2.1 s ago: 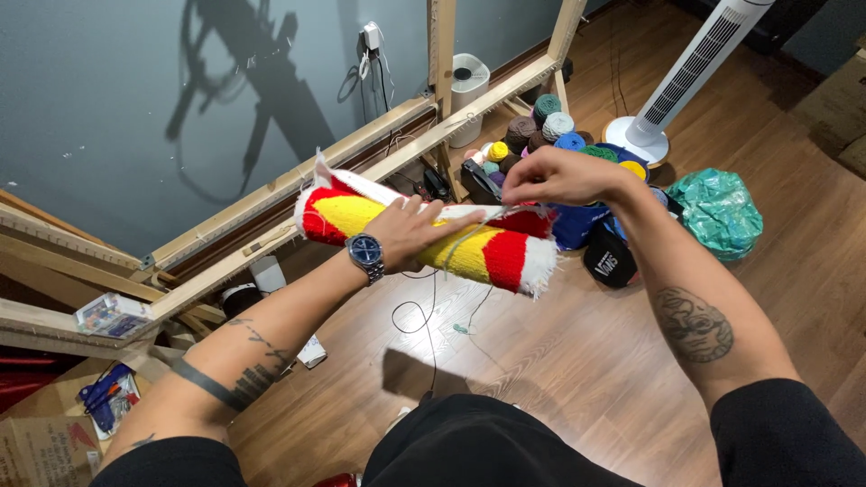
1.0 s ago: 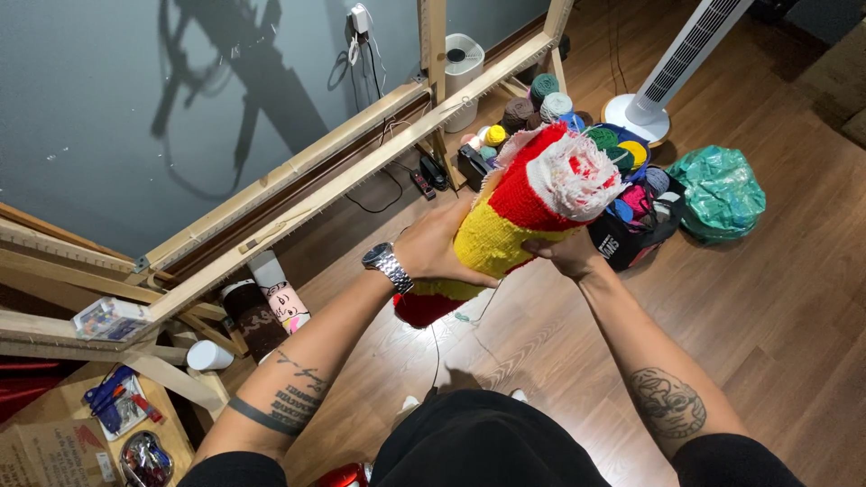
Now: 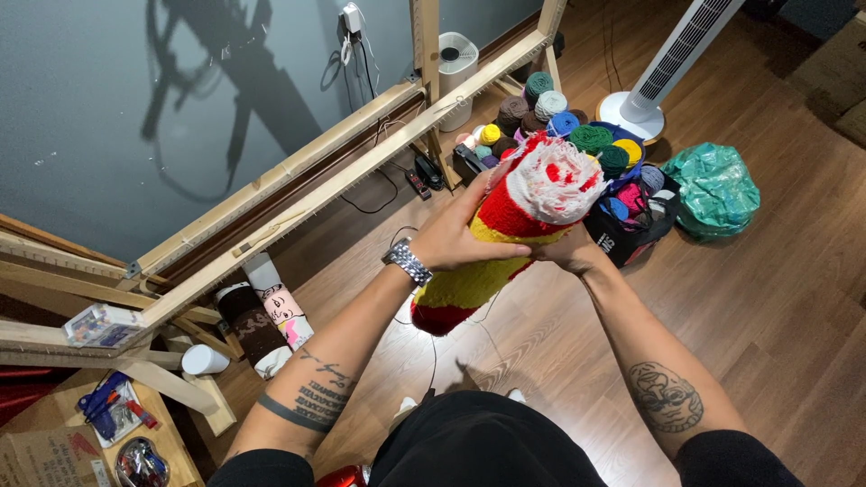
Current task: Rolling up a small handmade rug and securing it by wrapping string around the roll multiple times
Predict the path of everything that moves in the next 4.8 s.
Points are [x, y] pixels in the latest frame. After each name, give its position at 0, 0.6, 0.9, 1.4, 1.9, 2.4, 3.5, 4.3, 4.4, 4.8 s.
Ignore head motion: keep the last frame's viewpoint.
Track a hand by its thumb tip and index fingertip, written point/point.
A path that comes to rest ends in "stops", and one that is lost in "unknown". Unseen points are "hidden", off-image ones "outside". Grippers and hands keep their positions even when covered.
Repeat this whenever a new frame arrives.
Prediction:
rolled red and yellow rug: [503, 237] [452, 240] [449, 240] [424, 272] [440, 272] [455, 277] [470, 288] [420, 273] [421, 270] [436, 314]
gray-green yarn string: hidden [516, 156] [535, 157] [502, 210] [503, 200] [506, 214] [521, 255] [483, 221] [479, 218] [504, 263]
left hand: [518, 254]/[513, 167] [447, 205]/[451, 170] [462, 215]/[471, 171] [493, 268]/[495, 224] [511, 263]/[498, 187] [515, 267]/[501, 207] [509, 294]/[502, 254] [452, 213]/[441, 212] [456, 208]/[449, 208] [494, 283]/[479, 275]
right hand: [519, 258]/[522, 213] [532, 159]/[521, 147] [533, 153]/[525, 146] [507, 207]/[509, 203] [513, 208]/[516, 202] [514, 220]/[519, 216] [525, 221]/[535, 212] [547, 273]/[538, 272] [540, 271]/[529, 271] [493, 234]/[501, 230]

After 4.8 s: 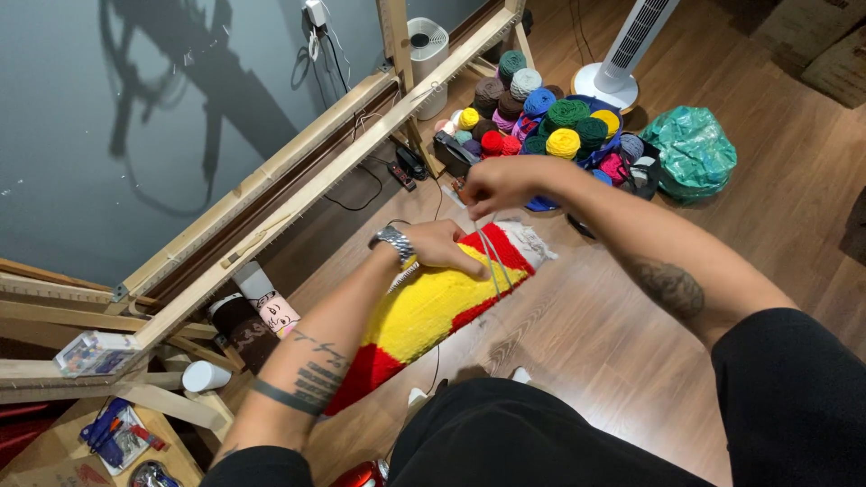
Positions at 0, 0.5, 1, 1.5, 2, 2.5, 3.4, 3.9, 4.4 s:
rolled red and yellow rug: [422, 308] [418, 262] [381, 239] [406, 233] [418, 235] [445, 227] [440, 204] [414, 213] [421, 204]
gray-green yarn string: [487, 250] [454, 194] [448, 183] [426, 180] [436, 184] [453, 173] [452, 143] [415, 97] [444, 120]
left hand: [477, 272]/[463, 265] [435, 205]/[423, 201] [384, 186]/[374, 175] [412, 183]/[402, 171] [412, 191]/[408, 170] [435, 182]/[436, 162] [420, 202]/[426, 176] [377, 179]/[406, 172] [383, 182]/[414, 196]
right hand: [474, 222]/[482, 217] [490, 222]/[484, 213] [575, 201]/[564, 201] [460, 212]/[456, 227] [475, 205]/[466, 194] [445, 225]/[443, 197] [464, 183]/[464, 180] [462, 145]/[456, 148] [471, 139]/[458, 147]

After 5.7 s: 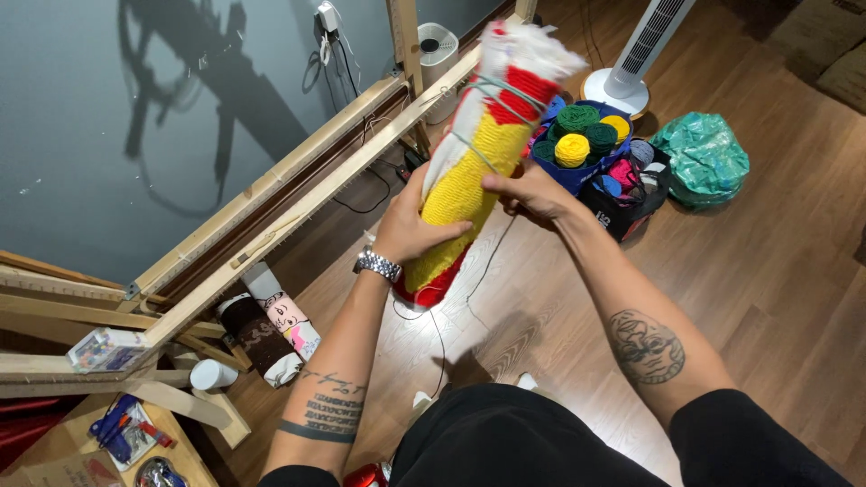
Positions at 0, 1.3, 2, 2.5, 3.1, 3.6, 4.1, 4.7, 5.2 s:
rolled red and yellow rug: [474, 169] [525, 175] [535, 163] [528, 168] [501, 167] [480, 178] [462, 176] [475, 178] [482, 137]
gray-green yarn string: [482, 146] [533, 147] [544, 136] [533, 150] [507, 154] [489, 162] [477, 129] [492, 142] [494, 111]
left hand: [470, 229]/[441, 163] [452, 233]/[461, 164] [476, 206]/[481, 194] [541, 232]/[466, 168] [502, 213]/[462, 159] [463, 223]/[458, 198] [450, 210]/[477, 200] [405, 213]/[436, 204] [469, 234]/[432, 144]
right hand: [477, 181]/[488, 172] [521, 203]/[525, 179] [530, 189]/[532, 169] [521, 194]/[529, 174] [513, 185]/[518, 189] [535, 183]/[525, 191] [501, 174]/[495, 182] [511, 179]/[489, 177] [471, 155]/[480, 157]

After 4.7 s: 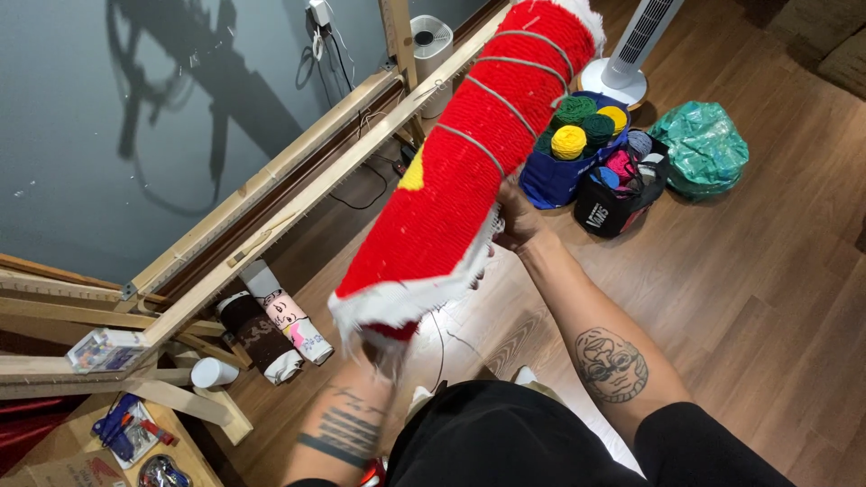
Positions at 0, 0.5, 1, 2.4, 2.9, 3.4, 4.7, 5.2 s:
rolled red and yellow rug: [460, 176] [466, 134] [510, 125] [502, 137] [474, 148] [484, 147] [437, 125] [473, 127]
gray-green yarn string: [476, 139] [478, 108] [523, 101] [508, 96] [479, 123] [501, 90] [439, 109] [470, 134]
left hand: [390, 212]/[421, 202] [454, 233]/[416, 142] [445, 222]/[423, 154] [419, 228]/[434, 215] [424, 210]/[443, 231] [478, 249]/[510, 259] [456, 216]/[412, 168] [412, 217]/[430, 201]
right hand: [496, 176]/[474, 174] [456, 153]/[465, 154] [489, 134]/[504, 144] [505, 186]/[486, 164] [505, 183]/[492, 172] [465, 187]/[463, 180] [467, 168]/[465, 169] [478, 206]/[468, 188]

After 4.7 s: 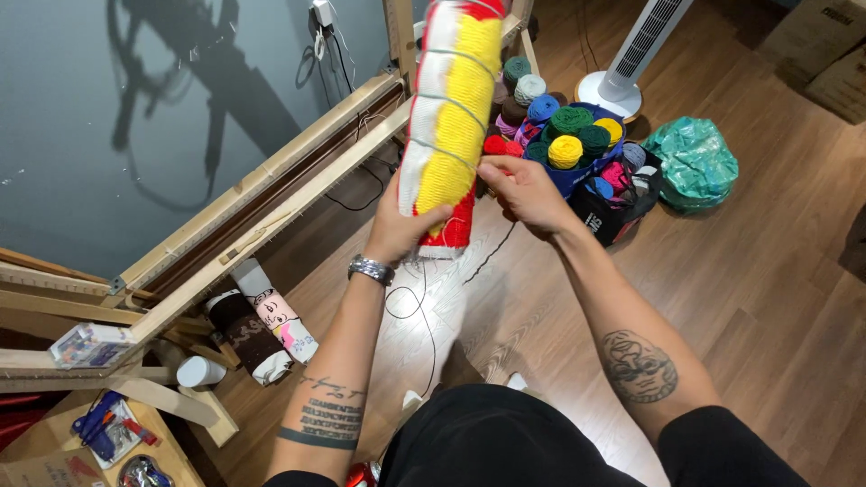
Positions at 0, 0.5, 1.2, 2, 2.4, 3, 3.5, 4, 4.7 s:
rolled red and yellow rug: [449, 122] [483, 125] [472, 119] [484, 129] [440, 122] [397, 127] [426, 121] [370, 116] [396, 103]
gray-green yarn string: [453, 106] [483, 132] [473, 120] [486, 136] [440, 143] [401, 111] [429, 125] [376, 116] [406, 123]
left hand: [465, 213]/[421, 164] [418, 214]/[437, 198] [426, 221]/[435, 194] [398, 191]/[418, 169] [461, 164]/[428, 138] [382, 164]/[411, 152] [421, 174]/[414, 165] [375, 166]/[393, 151] [426, 181]/[404, 148]
right hand: [479, 166]/[476, 167] [488, 204]/[477, 185] [484, 178]/[495, 192] [476, 201]/[476, 187] [445, 197]/[454, 180] [452, 210]/[436, 192] [443, 219]/[448, 202] [461, 206]/[452, 191] [435, 221]/[452, 187]

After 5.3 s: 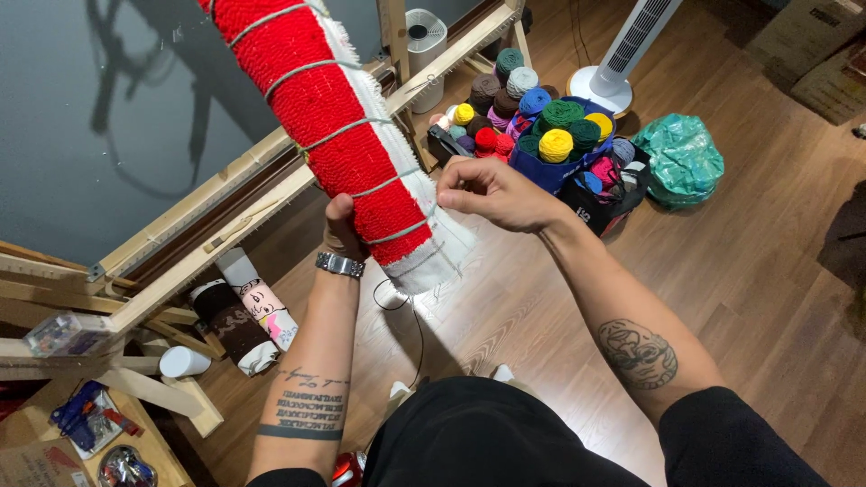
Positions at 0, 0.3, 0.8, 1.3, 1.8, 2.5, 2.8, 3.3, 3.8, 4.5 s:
rolled red and yellow rug: [332, 122] [316, 121] [355, 108] [340, 122] [345, 126] [341, 119] [372, 139] [374, 135] [360, 134] [385, 129]
gray-green yarn string: [341, 129] [333, 151] [359, 114] [353, 139] [356, 143] [354, 128] [376, 137] [384, 153] [376, 154] [393, 157]
left hand: [342, 187]/[364, 158] [340, 186]/[366, 150] [379, 187]/[380, 159] [385, 202]/[380, 173] [375, 213]/[380, 176] [374, 199]/[390, 171] [375, 218]/[407, 198] [416, 238]/[414, 197] [426, 237]/[412, 194] [430, 246]/[414, 197]
right hand: [439, 201]/[439, 205] [431, 212]/[439, 220] [426, 202]/[439, 202] [439, 211]/[446, 216] [442, 209]/[443, 211] [441, 185]/[437, 184] [437, 194]/[431, 189] [451, 195]/[447, 187] [450, 196]/[442, 189] [458, 209]/[460, 210]

